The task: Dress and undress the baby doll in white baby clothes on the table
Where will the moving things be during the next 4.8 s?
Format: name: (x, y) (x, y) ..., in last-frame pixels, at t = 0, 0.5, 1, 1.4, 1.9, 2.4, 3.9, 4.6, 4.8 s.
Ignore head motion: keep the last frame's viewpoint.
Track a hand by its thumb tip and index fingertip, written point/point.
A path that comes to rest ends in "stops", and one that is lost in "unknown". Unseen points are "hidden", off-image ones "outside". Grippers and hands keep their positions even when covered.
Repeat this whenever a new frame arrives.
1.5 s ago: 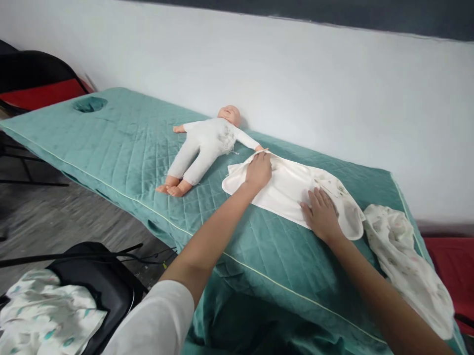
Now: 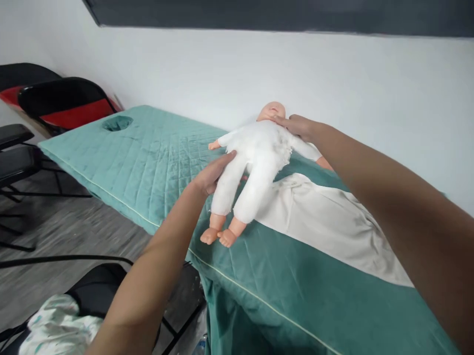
baby doll: (257, 153) (350, 205) (346, 206) (342, 212) (363, 228) (359, 228) (364, 234) (395, 240) (395, 240)
white printed baby shirt: (326, 219) (326, 219) (326, 219) (288, 210) (295, 212) (298, 213) (308, 198) (308, 197) (304, 196)
left hand: (236, 151)/(244, 161) (339, 213)/(329, 203) (297, 193)/(299, 184) (288, 187)/(289, 185) (277, 176)/(279, 179) (307, 192)/(305, 194) (259, 179)/(264, 176) (295, 199)/(293, 192) (306, 207)/(300, 200)

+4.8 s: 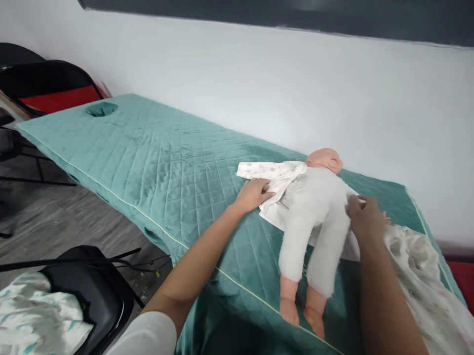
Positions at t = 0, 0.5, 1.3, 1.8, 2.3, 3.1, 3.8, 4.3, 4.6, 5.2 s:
white printed baby shirt: (280, 187) (276, 188) (319, 223) (280, 191) (278, 191) (281, 191) (281, 194) stops
left hand: (274, 194)/(271, 188) (277, 189)/(273, 179) (294, 161)/(291, 166) (306, 223)/(311, 214) (258, 216)/(264, 210) (277, 234)/(281, 231) (253, 231)/(258, 220) (255, 226)/(256, 222) (249, 231)/(251, 232) (229, 180)/(233, 167)
right hand: (351, 196)/(356, 195) (339, 194)/(338, 188) (317, 200)/(317, 184) (311, 201)/(314, 185) (309, 179)/(309, 175) (302, 169)/(302, 166) stops

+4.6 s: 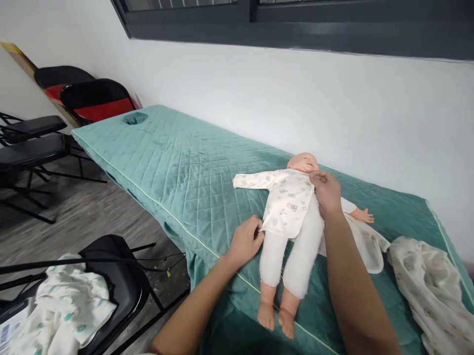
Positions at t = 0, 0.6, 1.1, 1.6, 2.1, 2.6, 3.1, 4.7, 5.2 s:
baby doll: (295, 207) (295, 207) (295, 207) (295, 207) (295, 207) (284, 204) (284, 202) hidden (292, 205)
white printed baby shirt: (289, 201) (289, 201) (288, 201) (286, 201) (317, 215) (301, 200) (299, 196) (312, 194) (304, 203)
left hand: (259, 231)/(260, 232) (241, 183)/(245, 171) (232, 176)/(235, 165) (229, 181)/(233, 170) (296, 183)/(310, 174) (353, 209)/(354, 206) (351, 204)/(356, 201) unknown
right hand: (310, 176)/(312, 175) (308, 176)/(312, 175) (308, 176)/(311, 175) (311, 178)/(314, 174) (353, 212)/(356, 221) (357, 219)/(362, 228) (362, 213)/(364, 213) (390, 198)/(381, 197) (315, 212)/(315, 198)

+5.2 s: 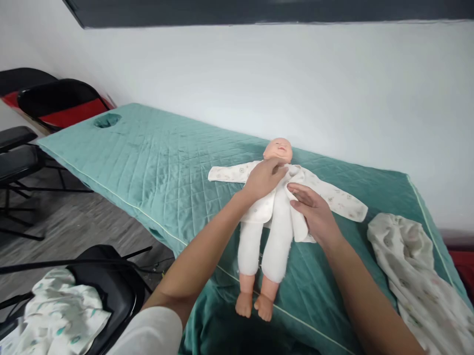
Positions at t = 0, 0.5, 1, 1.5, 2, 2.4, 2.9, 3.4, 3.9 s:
baby doll: (270, 194) (270, 194) (270, 194) (270, 194) (270, 194) (270, 194) (270, 194) (271, 198) (281, 184)
white printed baby shirt: (281, 192) (272, 191) (275, 187) (271, 191) (275, 193) (274, 195) (274, 195) (273, 197) (282, 182)
left hand: (288, 169)/(288, 167) (293, 178)/(289, 176) (270, 164)/(273, 161) (239, 218)/(243, 210) (239, 222)/(241, 221) (233, 222)/(233, 225) (232, 222)/(232, 225) (242, 190)/(247, 188) (264, 166)/(268, 166)
right hand: (291, 201)/(292, 187) (271, 200)/(269, 196) (273, 207)/(267, 205) (278, 221)/(278, 200) (298, 236)/(304, 220) (303, 239)/(304, 228) (304, 246)/(298, 230) (307, 199)/(303, 197) (312, 177)/(307, 170)

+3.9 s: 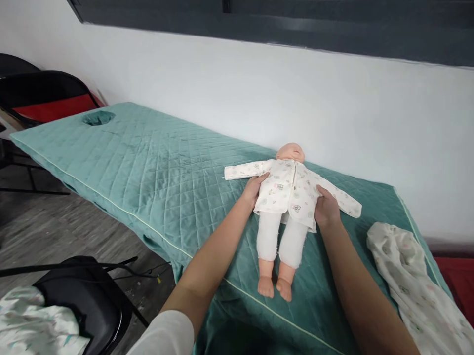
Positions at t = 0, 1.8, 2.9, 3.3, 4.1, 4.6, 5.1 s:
left hand: (270, 175)/(274, 175) (234, 189)/(232, 181) (251, 214)/(252, 216) (258, 217)/(262, 215) (254, 213)/(254, 210) (251, 213)/(249, 218) (250, 214)/(250, 216)
right hand: (316, 187)/(310, 180) (318, 209)/(323, 202) (315, 232)/(315, 217) (316, 232)/(310, 216) (311, 231)/(320, 218) (315, 233)/(315, 225) (318, 237)/(314, 223)

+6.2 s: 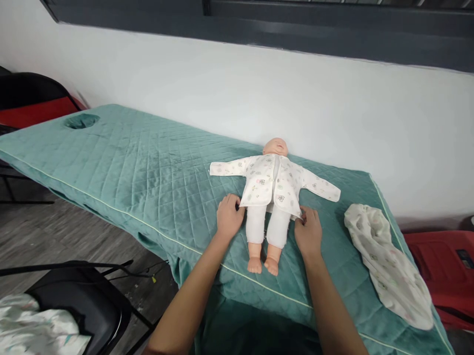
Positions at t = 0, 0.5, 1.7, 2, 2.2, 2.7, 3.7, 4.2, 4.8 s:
white printed baby shirt: (273, 183) (273, 183) (278, 176) (277, 176) (277, 175) (279, 179) stops
white printed baby pants: (387, 265) (387, 265) (387, 265) (387, 265) (387, 265) (387, 265) (382, 260) (305, 237) hidden
left hand: (241, 205)/(240, 206) (240, 205)/(240, 206) (262, 163)/(265, 165) (257, 174)/(254, 169) (266, 196)/(266, 182) (235, 177)/(236, 184) (236, 197)/(236, 196) (286, 224)/(283, 213) unknown
right hand: (300, 220)/(297, 210) (301, 220)/(297, 211) (306, 173)/(296, 169) unknown

